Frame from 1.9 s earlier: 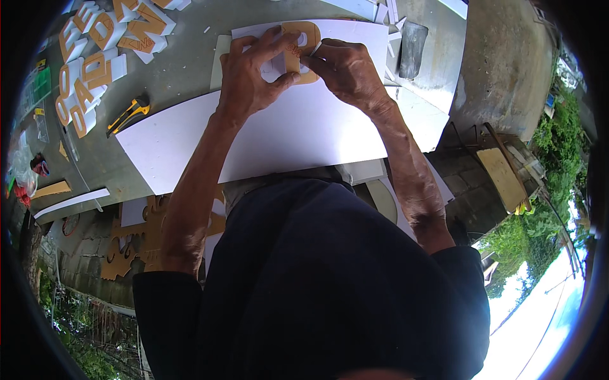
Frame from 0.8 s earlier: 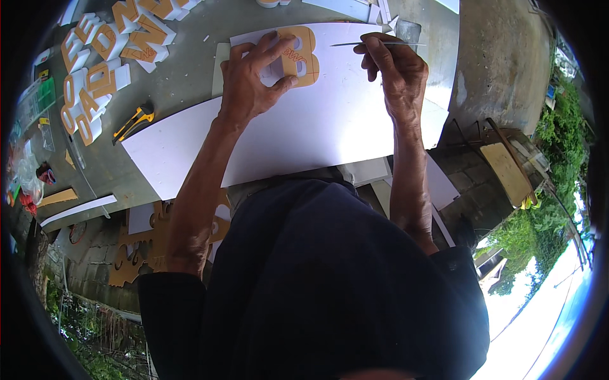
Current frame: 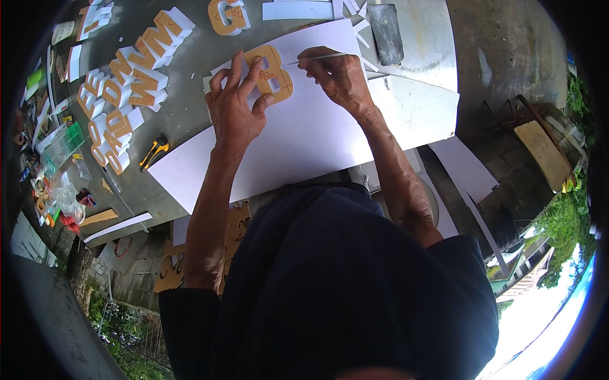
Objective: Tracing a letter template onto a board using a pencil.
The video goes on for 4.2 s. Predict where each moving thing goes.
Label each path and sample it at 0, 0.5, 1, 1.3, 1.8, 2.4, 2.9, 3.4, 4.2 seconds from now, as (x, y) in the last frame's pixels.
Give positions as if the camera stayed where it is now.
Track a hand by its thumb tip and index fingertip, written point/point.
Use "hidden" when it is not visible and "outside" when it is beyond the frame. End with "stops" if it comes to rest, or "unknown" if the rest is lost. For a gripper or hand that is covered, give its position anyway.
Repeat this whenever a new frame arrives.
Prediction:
thin silver pencil: (319, 59) (334, 42) (310, 53) (312, 53) (312, 52) (310, 52) (308, 51) (331, 25) (334, 6)
left hand: (267, 98)/(262, 63) (266, 96)/(261, 60) (271, 94)/(264, 60) (271, 94)/(262, 61) (271, 94)/(261, 62) (267, 95)/(268, 60) (269, 98)/(287, 74) stops
right hand: (305, 63)/(304, 61) (314, 42)/(305, 39) (282, 49)/(279, 41) (280, 49)/(276, 43) (280, 50)/(277, 43) (281, 53)/(280, 42) (285, 48)/(284, 40) (310, 20)/(306, 14) (310, 12)/(304, 7)

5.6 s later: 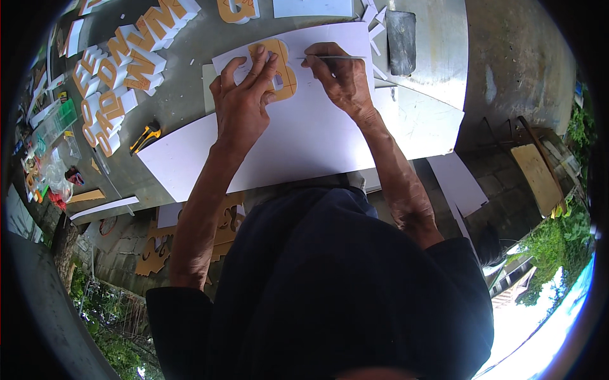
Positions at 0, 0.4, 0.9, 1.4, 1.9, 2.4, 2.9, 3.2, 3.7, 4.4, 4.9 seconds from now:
tan and white block letter B: (273, 69) (272, 70) (272, 70) (271, 70) (270, 70) (270, 70) (270, 69) (270, 69) (271, 68) (276, 69) (278, 86)
thin silver pencil: (331, 58) (320, 64) (328, 63) (322, 61) (309, 67) (314, 64) (323, 79) (317, 69) (319, 98) (319, 79) (306, 119)
left hand: (268, 94)/(275, 60) (266, 94)/(275, 58) (268, 92)/(275, 60) (268, 90)/(275, 60) (266, 90)/(274, 60) (262, 90)/(274, 58) (266, 90)/(274, 59) (266, 88)/(275, 58) (264, 87)/(277, 55) (267, 86)/(281, 55) (267, 86)/(275, 39)
right hand: (311, 64)/(307, 59) (300, 66)/(298, 61) (311, 64)/(306, 60) (307, 62)/(303, 56) (295, 68)/(292, 60) (299, 68)/(296, 60) (310, 80)/(305, 74) (302, 70)/(302, 68) (306, 94)/(302, 84) (305, 79)/(304, 68) (293, 113)/(292, 105)

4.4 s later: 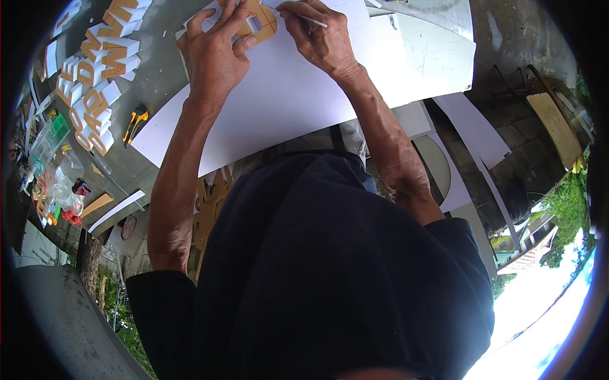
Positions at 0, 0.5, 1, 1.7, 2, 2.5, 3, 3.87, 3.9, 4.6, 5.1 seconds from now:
tan and white block letter B: (252, 17) (258, 33) (251, 40) (255, 41) (263, 28) outside (282, 0) outside stops
thin silver pencil: (303, 17) (297, 62) (288, 54) (337, 38) (365, 4) outside (233, 7) outside outside (230, 14) (223, 4)
left hand: (248, 38)/(254, 1) (246, 36)/outside (243, 34)/outside (249, 33)/outside (246, 32)/outside (266, 28)/outside (308, 28)/(300, 10) (311, 25)/(310, 19) (310, 27)/(309, 20) (315, 27)/(312, 24) (312, 24)/(310, 16)
right hand: (287, 20)/(282, 9) (281, 59)/(277, 49) (266, 54)/(265, 42) (303, 23)/(300, 15) outside outside (240, 20)/(249, 19) outside outside (246, 23)/(239, 31) (242, 12)/(235, 22)

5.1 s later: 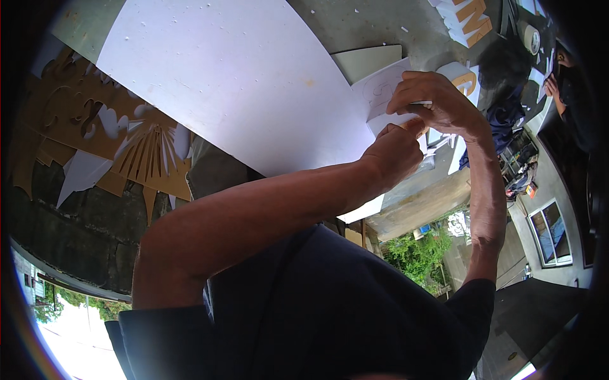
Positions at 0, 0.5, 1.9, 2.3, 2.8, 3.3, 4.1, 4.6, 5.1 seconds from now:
tan and white block letter B: (408, 125) (409, 126) (403, 121) (391, 121) (388, 122) (388, 121) (387, 115) stops
thin silver pencil: (415, 104) (422, 107) (459, 115) (441, 123) (435, 122) (433, 121) (435, 168) (394, 152) (389, 146)
left hand: (383, 160)/(386, 153) (385, 158)/(386, 154) (382, 140)/(403, 128) (368, 136)/(397, 127) (371, 135)/(393, 126) (371, 135)/(394, 125) (363, 115)/(400, 120) (362, 111)/(401, 114) (366, 112)/(402, 115)
right hand: (402, 116)/(394, 108) (411, 115)/(401, 107) (449, 109)/(442, 97) (432, 115)/(427, 107) (424, 116)/(421, 111) (421, 114)/(418, 110) (440, 164)/(433, 146) (395, 145)/(392, 138) (391, 141)/(387, 131)

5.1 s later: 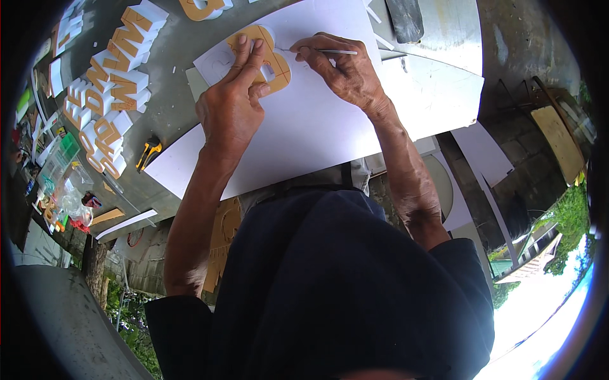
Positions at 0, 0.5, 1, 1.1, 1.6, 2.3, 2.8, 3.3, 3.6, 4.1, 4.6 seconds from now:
thin silver pencil: (321, 51) (343, 55) (318, 26) (315, 22) (297, 21) (313, 64) (312, 55) (320, 61) (332, 44) (324, 46) (343, 42)
right hand: (304, 55)/(295, 54) (324, 53)/(311, 53) (303, 27)/(290, 29) (300, 25)/(289, 30) (281, 28)/(276, 30) (297, 57)/(284, 45) (290, 53)/(284, 38) (302, 55)/(289, 46) (308, 40)/(300, 35) (307, 48)/(299, 46) (329, 35)/(312, 37)

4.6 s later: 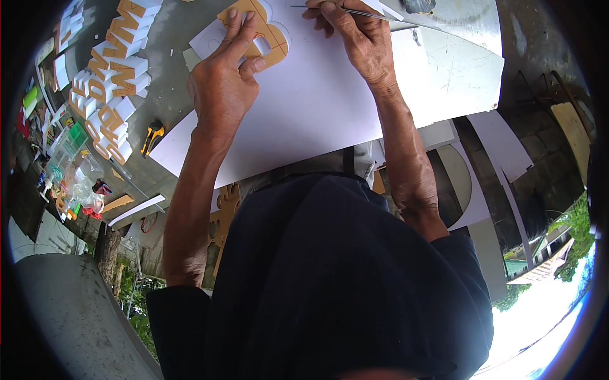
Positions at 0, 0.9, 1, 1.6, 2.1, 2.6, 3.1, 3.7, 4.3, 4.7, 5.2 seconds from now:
tan and white block letter B: (254, 35) (251, 50) (251, 50) (249, 51) (227, 108) (227, 110) (221, 121) (191, 110) (166, 97) (167, 104) (167, 104)
thin silver pencil: (344, 10) (362, 9) (347, 16) (251, 64) (240, 115) (241, 113) (254, 112) (212, 98) (190, 75) (171, 29) (171, 26)
left hand: (257, 57)/(257, 17) (250, 108)/(244, 91) (250, 122)/(249, 108) (199, 377)/outside (203, 369)/(204, 372) (181, 350)/(206, 361) (223, 176)/(225, 167) (231, 175)/(233, 167) (265, 163)/(267, 155) (168, 141)/(164, 128) (145, 79)/(156, 91)
right hand: (328, 3)/(311, 8) (350, 16)/(338, 28) (339, 29)/(324, 29) (254, 82)/(269, 36) (252, 130)/(240, 90) (253, 128)/(244, 91) (249, 123)/(250, 96) (227, 112)/(215, 82) (200, 82)/(180, 60) (173, 43)/(170, 35) (173, 40)/(165, 36)

